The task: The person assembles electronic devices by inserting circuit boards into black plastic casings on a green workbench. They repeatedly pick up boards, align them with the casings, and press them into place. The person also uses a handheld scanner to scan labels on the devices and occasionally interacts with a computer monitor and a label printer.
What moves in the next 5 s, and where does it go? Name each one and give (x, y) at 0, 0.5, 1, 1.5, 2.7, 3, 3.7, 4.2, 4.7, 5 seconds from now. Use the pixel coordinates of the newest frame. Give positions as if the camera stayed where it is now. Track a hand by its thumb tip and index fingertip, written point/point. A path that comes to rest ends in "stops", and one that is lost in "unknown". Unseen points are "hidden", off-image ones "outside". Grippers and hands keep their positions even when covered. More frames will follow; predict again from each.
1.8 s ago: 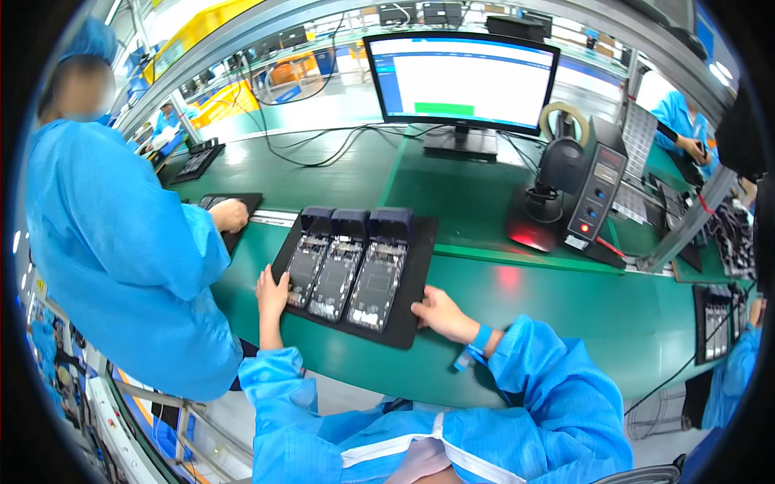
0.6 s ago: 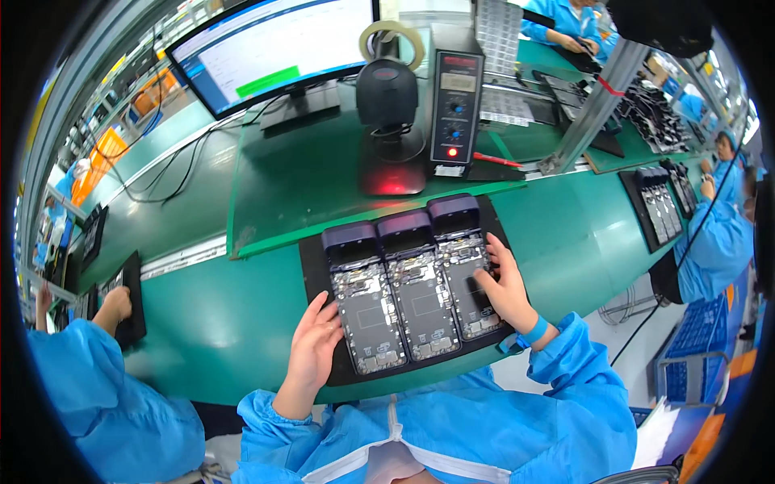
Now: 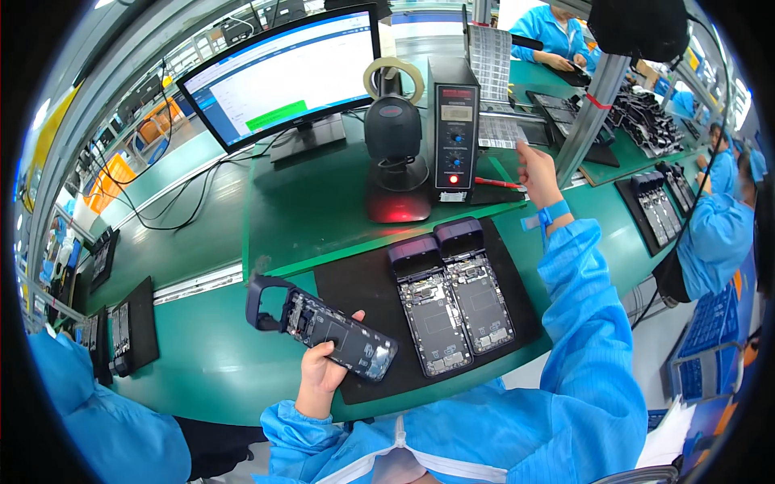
open device with dark casing: (325, 329) (322, 283) (327, 193) (361, 286) (349, 327) (342, 322) stops
open device with dark casing: (430, 307) (430, 307) (430, 307) (430, 307) (430, 307) (430, 307) (399, 308) (322, 197) (369, 255) (385, 272)
small white barcode label: (515, 140) (408, 177) (477, 176) (407, 279) (318, 262) stops
small white barcode label: hidden hidden hidden hidden hidden (497, 139) (494, 150) (465, 170) (408, 243) (402, 267)
left hand: (331, 346)/(342, 312) (335, 290)/(346, 269) (346, 189)/(356, 181) (366, 316)/(366, 298) (351, 339)/(306, 300) (374, 334)/(342, 293) (421, 335)/(421, 304) (338, 194)/(345, 187) (386, 284)/(369, 254) (392, 295)/(376, 264)
right hand: (519, 142)/(515, 149) (419, 176)/(413, 184) (477, 146)/(477, 172) (383, 308)/(387, 272) (508, 141)/(505, 151) (500, 140)/(501, 147) (511, 135)/(500, 148) (470, 147)/(468, 165) (401, 268)/(399, 229) (393, 281)/(398, 258)

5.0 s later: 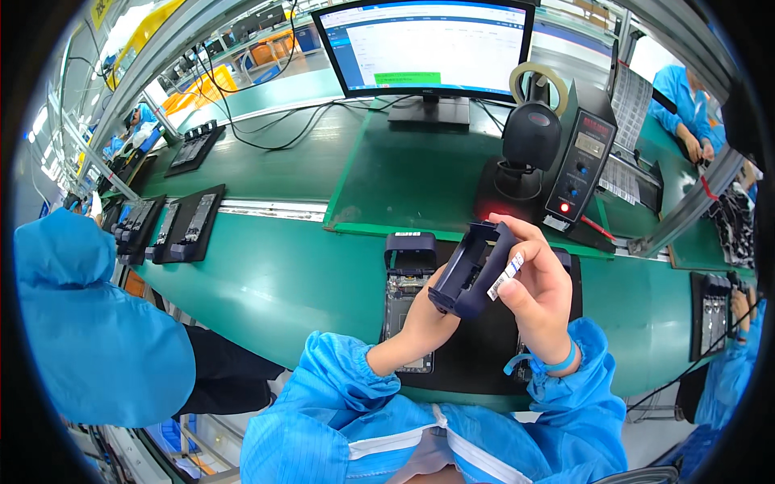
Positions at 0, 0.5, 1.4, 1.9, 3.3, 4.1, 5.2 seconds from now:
open device with dark casing: (472, 270) (468, 293) (479, 309) (480, 304) (472, 308) stops
small white barcode label: (505, 276) (483, 315) (493, 238) (492, 233) (473, 238) stops
small white barcode label: hidden hidden hidden (634, 196) (655, 204) hidden hidden
left hand: (469, 294)/(467, 258) (468, 309)/(460, 274) (465, 329)/(457, 270) (470, 325)/(459, 267) (428, 339)/(415, 292) (430, 340)/(419, 299) (390, 317)/(392, 293)
right hand: (495, 287)/(507, 266) (493, 298)/(517, 254) (633, 198)/(626, 201) (635, 197)/(628, 202) (667, 216)/(659, 208) unknown

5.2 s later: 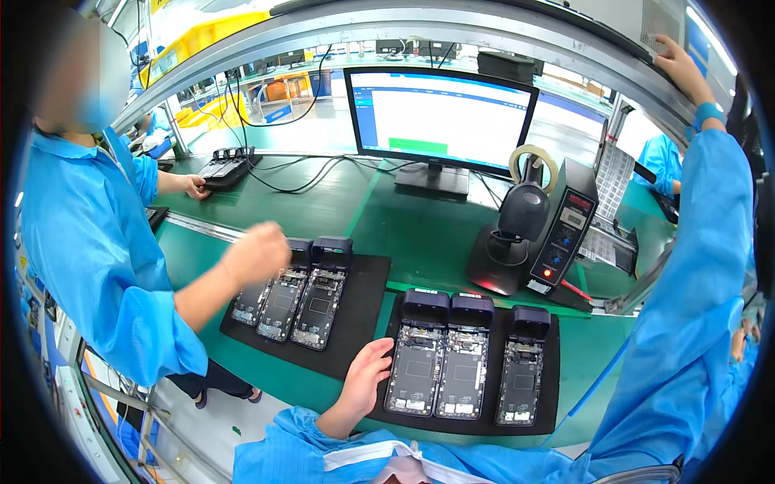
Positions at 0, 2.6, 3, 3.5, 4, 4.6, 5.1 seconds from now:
open device with dark casing: (465, 357) (465, 357) (465, 356) (492, 341) (493, 314) (476, 355) (467, 350)
small white barcode label: (471, 295) (471, 295) (470, 294) (507, 277) (511, 248) (485, 293) (470, 293)
small white barcode label: hidden hidden hidden (523, 283) (541, 288) (530, 299) (714, 95)
left hand: (387, 360)/(389, 340) (402, 375)/(402, 334) (415, 375)/(419, 335) (481, 374)/(460, 318) (482, 336)/(473, 294) (457, 376)/(463, 337) (483, 407)/(488, 366)
right hand: (658, 57)/(652, 32) (574, 379)/(580, 347) (480, 314)/(471, 306) (507, 297)/(510, 298) (537, 297)/(550, 284) (529, 315)/(540, 297) (701, 111)/(716, 95)

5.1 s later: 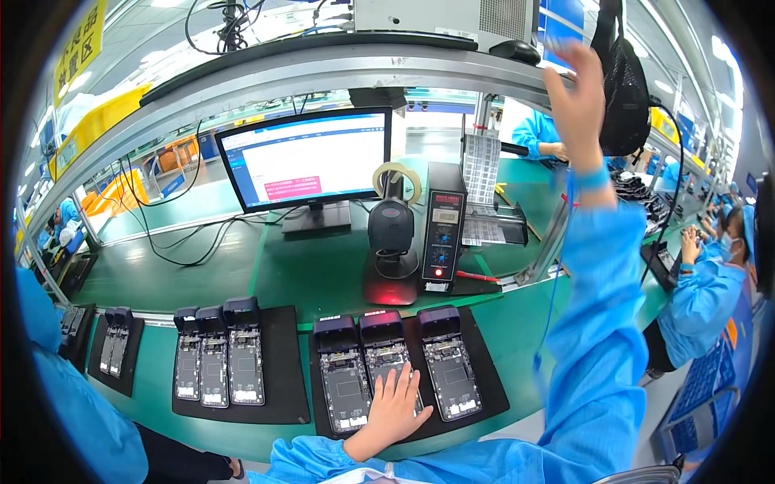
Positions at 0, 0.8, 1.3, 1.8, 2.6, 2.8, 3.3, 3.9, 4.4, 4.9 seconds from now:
open device with dark casing: (448, 364) (448, 364) (448, 364) (438, 361) (398, 360) (332, 361) (311, 283) (324, 266) (328, 351) (362, 369)
small white barcode label: (555, 51) (498, 26) hidden hidden (443, 310) (393, 261) (437, 263) (523, 266) (401, 318) (375, 377)
left hand: (429, 410)/(416, 373) (431, 409)/(416, 373) (433, 408)/(418, 373) (441, 380)/(415, 351) (411, 389)/(410, 362) (345, 381)/(358, 352) (334, 283)/(344, 277) (340, 264)/(353, 258) (362, 360)/(352, 335) (386, 372)/(373, 345)
right hand: (541, 73)/(558, 50) (507, 40)/(502, 21) unknown

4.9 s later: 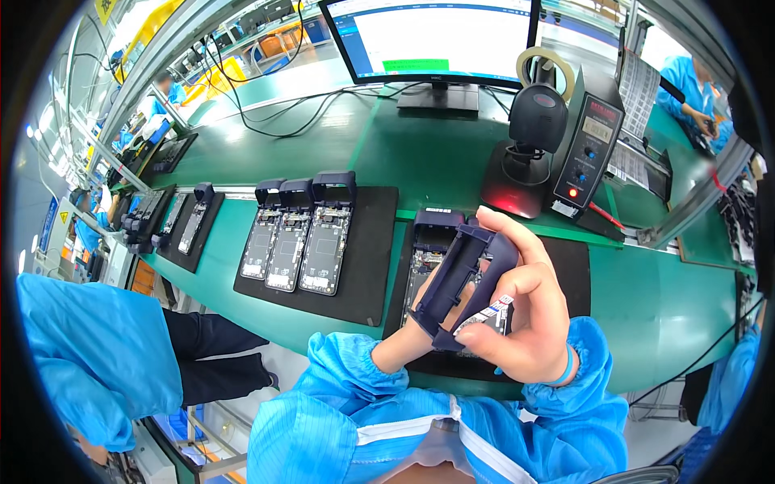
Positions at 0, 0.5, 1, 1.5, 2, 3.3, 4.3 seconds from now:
black foam tray: (490, 298) (490, 298) (490, 305) (587, 328) (676, 325) (705, 308) (705, 308)
open device with dark casing: (429, 260) (429, 260) (429, 260) (597, 293) (679, 311) hidden (703, 300)
open device with dark casing: (479, 286) (479, 286) (479, 286) (615, 309) (689, 318) hidden (713, 299)
open device with dark casing: (464, 288) (443, 274) (545, 300) (640, 314) (702, 324) hidden (724, 297)
black foam tray: (318, 252) (318, 252) (318, 252) (318, 252) (318, 252) (373, 303) (504, 299)
open device with dark casing: (262, 231) (262, 231) (262, 231) (262, 231) (262, 231) (309, 278) (451, 283)
open device with dark casing: (289, 236) (289, 236) (289, 236) (289, 236) (289, 236) (350, 286) (508, 296)
open device with dark casing: (327, 235) (327, 235) (327, 235) (327, 235) (327, 235) (389, 291) (570, 275)
small white barcode label: (438, 211) (438, 211) (438, 211) (566, 243) hidden hidden hidden
small white barcode label: (485, 216) (485, 216) (485, 216) (606, 249) hidden hidden hidden
small white barcode label: (484, 316) (399, 256) (553, 235) (641, 259) hidden hidden hidden
left hand: (485, 294)/(481, 257) (478, 332)/(468, 279) (406, 309)/(400, 276) (529, 337)/(525, 302) (535, 338)/(548, 299) (305, 283)/(303, 267) (434, 305)/(438, 279)
right hand: (456, 338)/(493, 289) (494, 320)/(499, 280) (555, 323)/(576, 299) (530, 357)/(555, 321) (641, 344)/(649, 323) (468, 351)/(480, 342) (626, 178)/(618, 183)

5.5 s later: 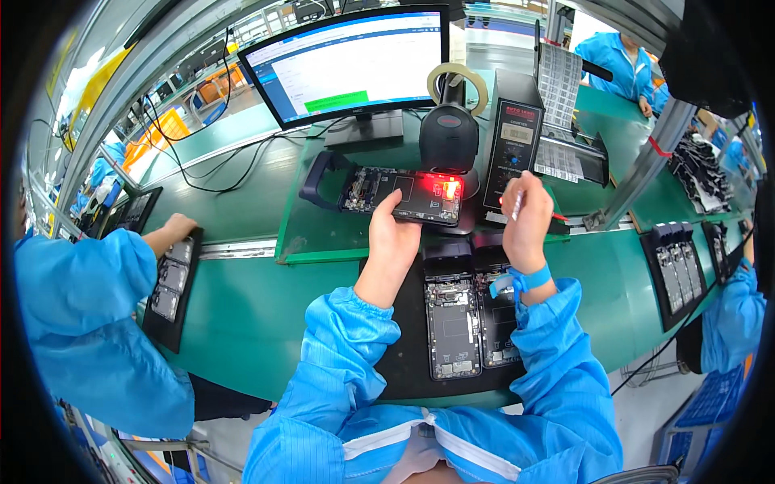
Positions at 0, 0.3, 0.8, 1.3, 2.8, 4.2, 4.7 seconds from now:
open device with dark casing: (385, 191) (373, 193) (394, 283) (384, 309) (377, 325) stops
open device with dark casing: (452, 312) (452, 312) (452, 312) (452, 312) (450, 314) (419, 283) (425, 311)
small white barcode label: (518, 203) (520, 215) (442, 285) (421, 311) (368, 261) stops
small white barcode label: hidden hidden hidden hidden (575, 175) (451, 302) (455, 315)
left hand: (395, 189)/(407, 181) (380, 185)/(398, 176) (399, 307)/(395, 278) (398, 319)/(382, 281) (452, 330)/(423, 284) (431, 309)/(429, 283) (445, 323)/(443, 294)
right hand: (525, 173)/(519, 198) (524, 184)/(519, 210) (424, 316)/(435, 277) (394, 335)/(413, 304) (581, 173)/(575, 181) (438, 318)/(451, 285) (435, 330)/(460, 295)

